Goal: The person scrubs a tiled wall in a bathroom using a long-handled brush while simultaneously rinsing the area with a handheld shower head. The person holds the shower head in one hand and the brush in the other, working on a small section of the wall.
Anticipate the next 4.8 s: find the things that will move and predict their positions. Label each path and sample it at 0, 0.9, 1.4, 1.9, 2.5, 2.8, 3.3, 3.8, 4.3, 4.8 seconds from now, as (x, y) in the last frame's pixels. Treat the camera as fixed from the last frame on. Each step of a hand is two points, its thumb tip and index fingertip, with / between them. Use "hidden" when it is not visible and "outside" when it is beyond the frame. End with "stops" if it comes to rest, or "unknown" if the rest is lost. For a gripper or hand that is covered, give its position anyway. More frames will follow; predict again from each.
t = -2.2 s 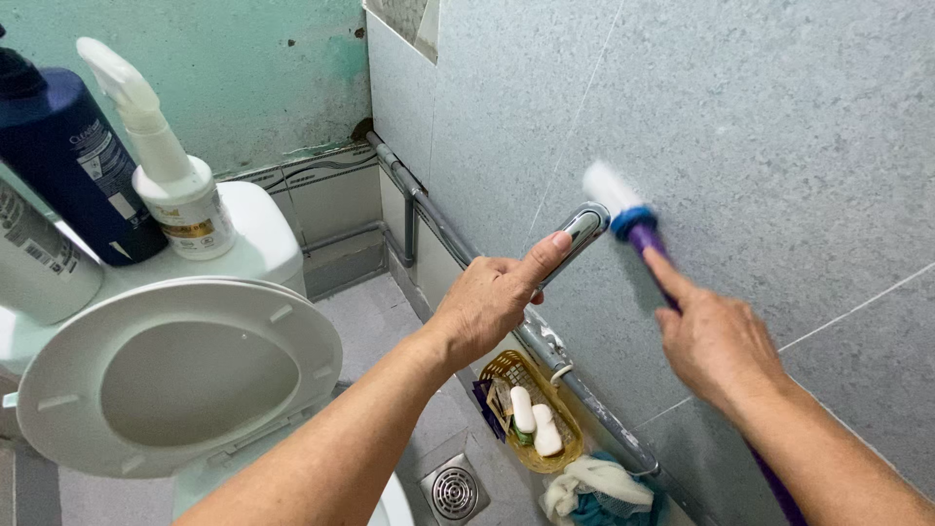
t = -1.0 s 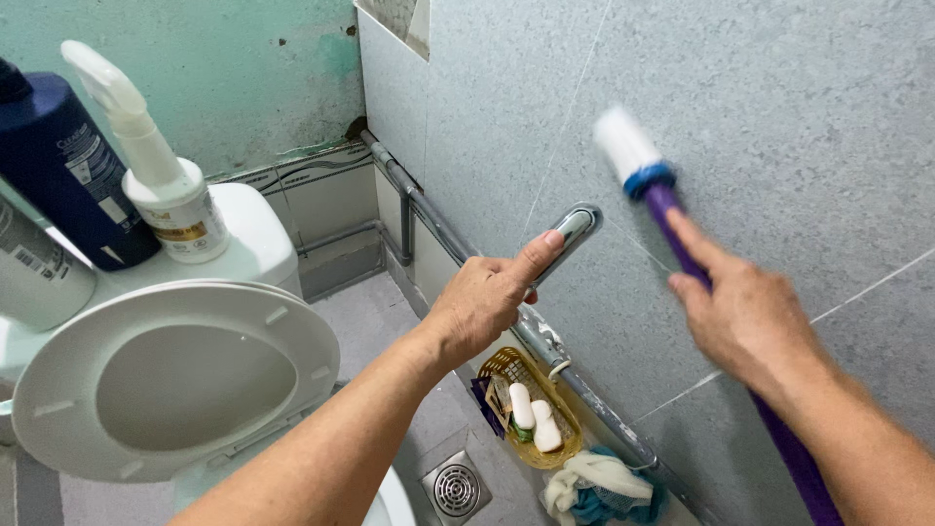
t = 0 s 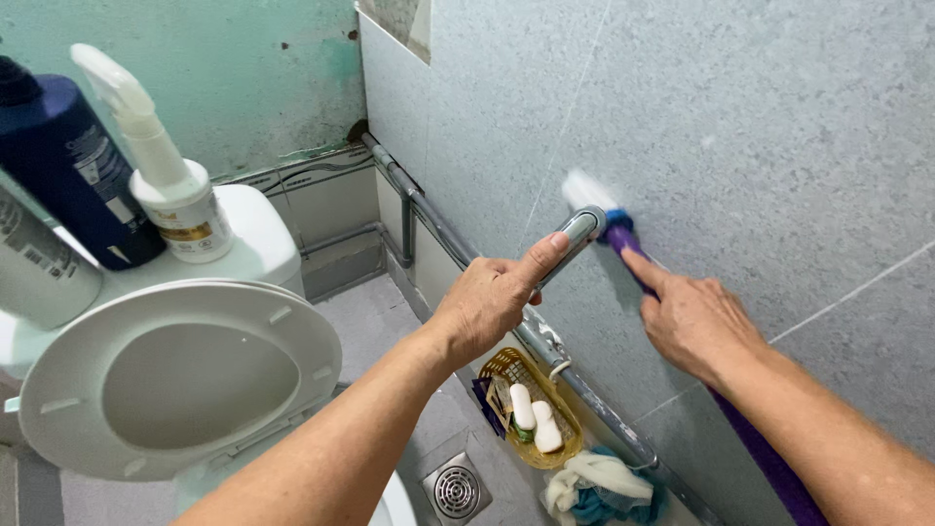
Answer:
purple long-handled brush with white bristles: (672, 310) (696, 306) (697, 316) (700, 300) (695, 306) (705, 281) (676, 325) (674, 324) (675, 318) (667, 327)
chrome handheld shower head: (562, 248) (557, 240) (562, 239) (561, 245) (552, 237) (544, 235) (546, 236) (554, 231) (541, 223) (556, 234)
left hand: (558, 245)/(535, 312) (556, 234)/(534, 300) (558, 233)/(537, 299) (555, 243)/(536, 306) (545, 234)/(528, 300) (539, 230)/(522, 298) (541, 231)/(526, 299) (545, 226)/(530, 294) (535, 217)/(519, 286) (549, 231)/(530, 297)
right hand: (650, 301)/(632, 253) (660, 284)/(660, 239) (650, 279)/(648, 256) (669, 267)/(675, 249) (667, 284)/(672, 256) (672, 259)/(686, 223) (642, 297)/(645, 265) (638, 292)/(641, 273) (643, 291)/(639, 266) (644, 309)/(646, 290)

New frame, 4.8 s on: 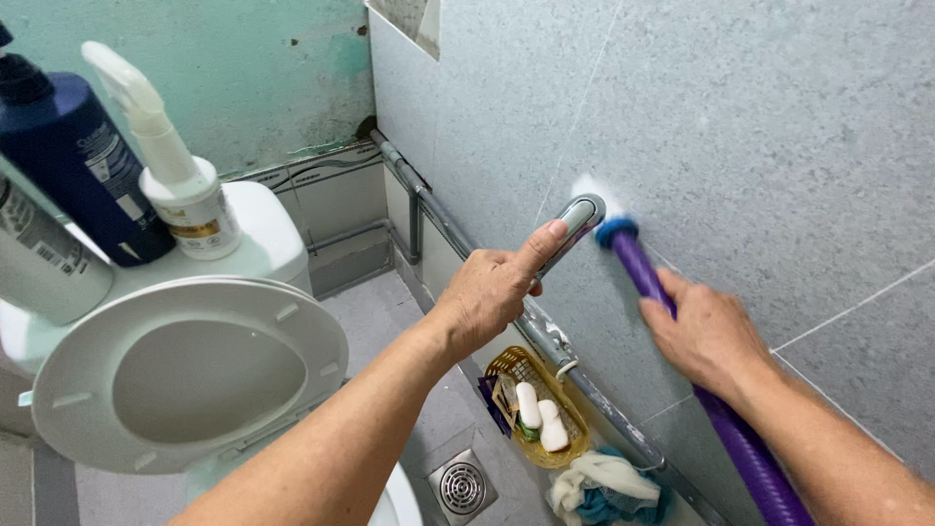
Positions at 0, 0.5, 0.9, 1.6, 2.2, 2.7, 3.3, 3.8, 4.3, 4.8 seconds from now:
purple long-handled brush with white bristles: (676, 330) (694, 314) (706, 342) (703, 341) (675, 268) (644, 235) (635, 232) (626, 258) (636, 254) (651, 263)
chrome handheld shower head: (562, 237) (576, 251) (592, 253) (595, 253) (521, 161) (490, 153) (494, 168) (493, 163) (500, 173) (521, 147)
left hand: (555, 235)/(536, 300) (568, 248)/(548, 316) (586, 253)/(561, 316) (589, 249)/(564, 314) (513, 152)/(505, 225) (485, 130)/(483, 212) (489, 144)/(490, 221) (485, 147)/(488, 224) (495, 155)/(496, 233) (512, 129)/(513, 210)
right hand: (653, 312)/(654, 292) (669, 296)/(686, 264) (679, 322)/(701, 285) (685, 325)/(690, 295) (637, 212)/(636, 192) (600, 192)/(601, 187) (592, 194)/(592, 190) (586, 220)/(588, 216) (597, 211)/(605, 200) (610, 209)/(616, 200)

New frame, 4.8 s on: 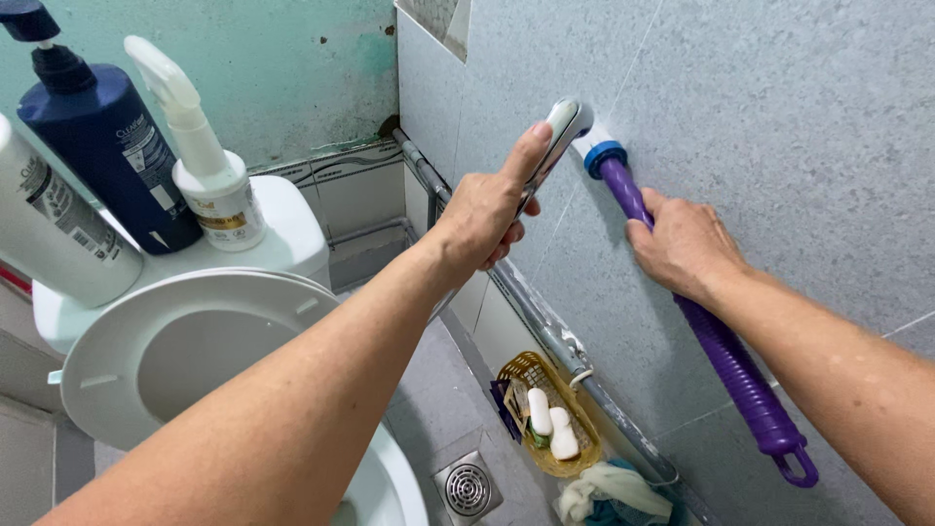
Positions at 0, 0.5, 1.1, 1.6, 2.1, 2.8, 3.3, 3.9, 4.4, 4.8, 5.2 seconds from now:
purple long-handled brush with white bristles: (672, 275) (689, 225) (699, 261) (695, 270) (679, 271) (658, 288) (645, 259) (636, 271) (649, 293) (650, 283) (647, 281)
chrome handheld shower head: (546, 152) (574, 111) (582, 106) (577, 120) (562, 150) (537, 175) (538, 175) (532, 174) (542, 178) stops
left hand: (539, 134)/(535, 214) (569, 91)/(555, 179) (574, 91)/(561, 176) (570, 104)/(558, 189) (557, 133)/(547, 212) (533, 154)/(525, 235) (529, 157)/(524, 235) (523, 157)/(520, 235) (535, 160)/(527, 238) (540, 160)/(531, 238) (535, 154)/(530, 233)
right hand: (632, 218)/(638, 209) (659, 169)/(659, 164) (647, 197)/(654, 184) (665, 219)/(663, 203) (639, 219)/(638, 212) (621, 254)/(617, 245) (602, 221)/(598, 184) (601, 235)/(589, 191) (612, 253)/(589, 210) (614, 244)/(595, 198) (617, 239)/(610, 189)

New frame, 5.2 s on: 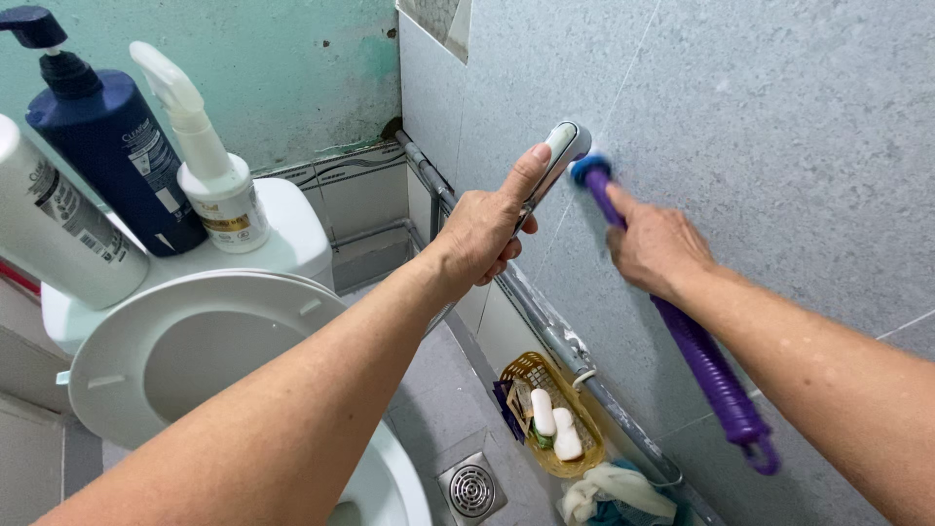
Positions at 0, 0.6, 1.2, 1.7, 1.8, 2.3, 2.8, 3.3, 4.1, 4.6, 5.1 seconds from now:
purple long-handled brush with white bristles: (650, 281) (658, 274) (676, 292) (706, 299) (701, 300) (680, 252) (634, 174) (596, 176) (581, 123) (585, 123) (603, 157)
chrome handheld shower head: (546, 171) (585, 160) (615, 211) (580, 176) (558, 158) (503, 83) (492, 104) (486, 81) (476, 31) (488, 46) (505, 76)
left hand: (538, 153)/(533, 232) (573, 150)/(561, 229) (608, 193)/(581, 277) (570, 165)/(561, 247) (547, 145)/(546, 230) (493, 64)/(499, 152) (486, 83)/(486, 161) (478, 59)/(483, 136) (469, 8)/(472, 85) (483, 23)/(483, 104) (499, 51)/(501, 132)
right hand: (620, 239)/(613, 189) (618, 227)/(618, 184) (627, 233)/(634, 216) (672, 247)/(690, 191) (673, 264)/(683, 208) (636, 200)/(622, 158) (596, 130)/(591, 85) (558, 139)/(540, 115) (543, 85)/(529, 61) (551, 84)/(545, 52) (565, 109)/(549, 85)

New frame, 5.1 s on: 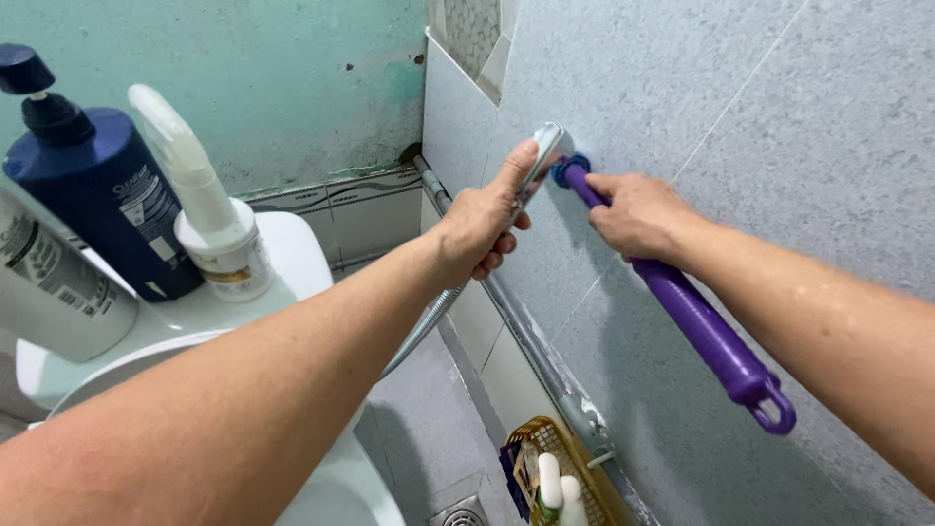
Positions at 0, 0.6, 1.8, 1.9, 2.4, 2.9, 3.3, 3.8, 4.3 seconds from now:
purple long-handled brush with white bristles: (643, 263) (700, 303) (850, 507) outside outside outside outside outside (807, 428)
chrome handheld shower head: (533, 168) (565, 222) (673, 359) (692, 378) (749, 450) (838, 490) (847, 494) (760, 393) (624, 248)
left hand: (529, 144)/(524, 226) (559, 198)/(555, 281) (675, 348)/(640, 421) (689, 371)/(656, 440) (755, 446)/(690, 509) (835, 496)/outside (851, 508)/outside (764, 397)/(694, 444) (625, 233)/(596, 304)
right hand: (601, 205)/(583, 169) (648, 239)/(640, 178) (790, 447)/(791, 363) (807, 477)/(804, 391) outside/(904, 468) outside outside outside/(880, 472) (764, 347)/(761, 264)

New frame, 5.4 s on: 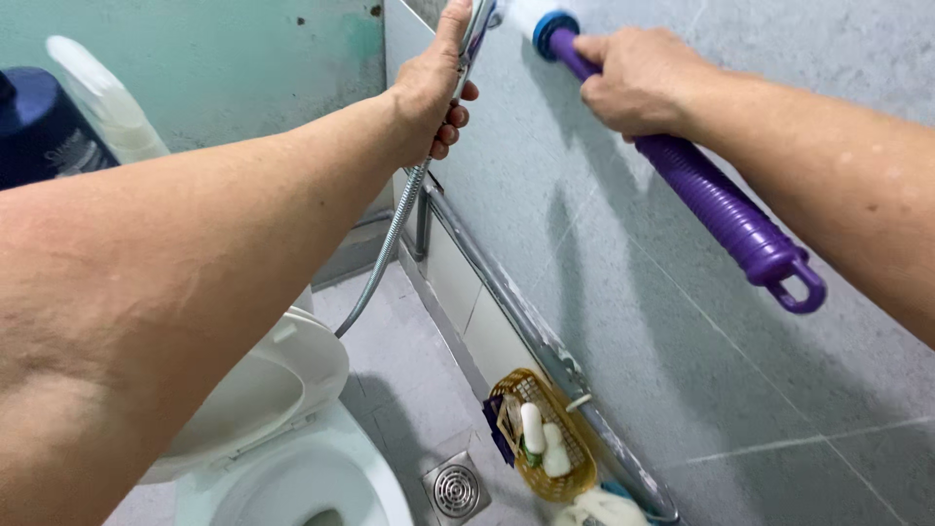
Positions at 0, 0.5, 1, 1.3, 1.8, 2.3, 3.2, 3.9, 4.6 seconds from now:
purple long-handled brush with white bristles: (646, 134) (626, 163) (654, 310) (677, 388) (701, 464) (695, 451) (683, 444) (689, 480) (689, 455)
chrome handheld shower head: (472, 32) (456, 77) (506, 242) (524, 310) (549, 363) (543, 360) (554, 347) (551, 358) (541, 335)
left hand: (459, 3)/(467, 98) (445, 53)/(454, 137) (496, 222)/(502, 297) (515, 292)/(518, 364) (542, 346)/(538, 419) (542, 340)/(533, 418) (551, 328)/(541, 403) (547, 338)/(541, 412) (535, 317)/(531, 391)
right hand: (602, 84)/(572, 62) (585, 120)/(565, 87) (599, 268)/(575, 226) (625, 336)/(605, 289) (650, 415)/(626, 364) (647, 398)/(617, 347) (648, 411)/(627, 360) (643, 426)/(611, 374) (630, 388)/(609, 339)

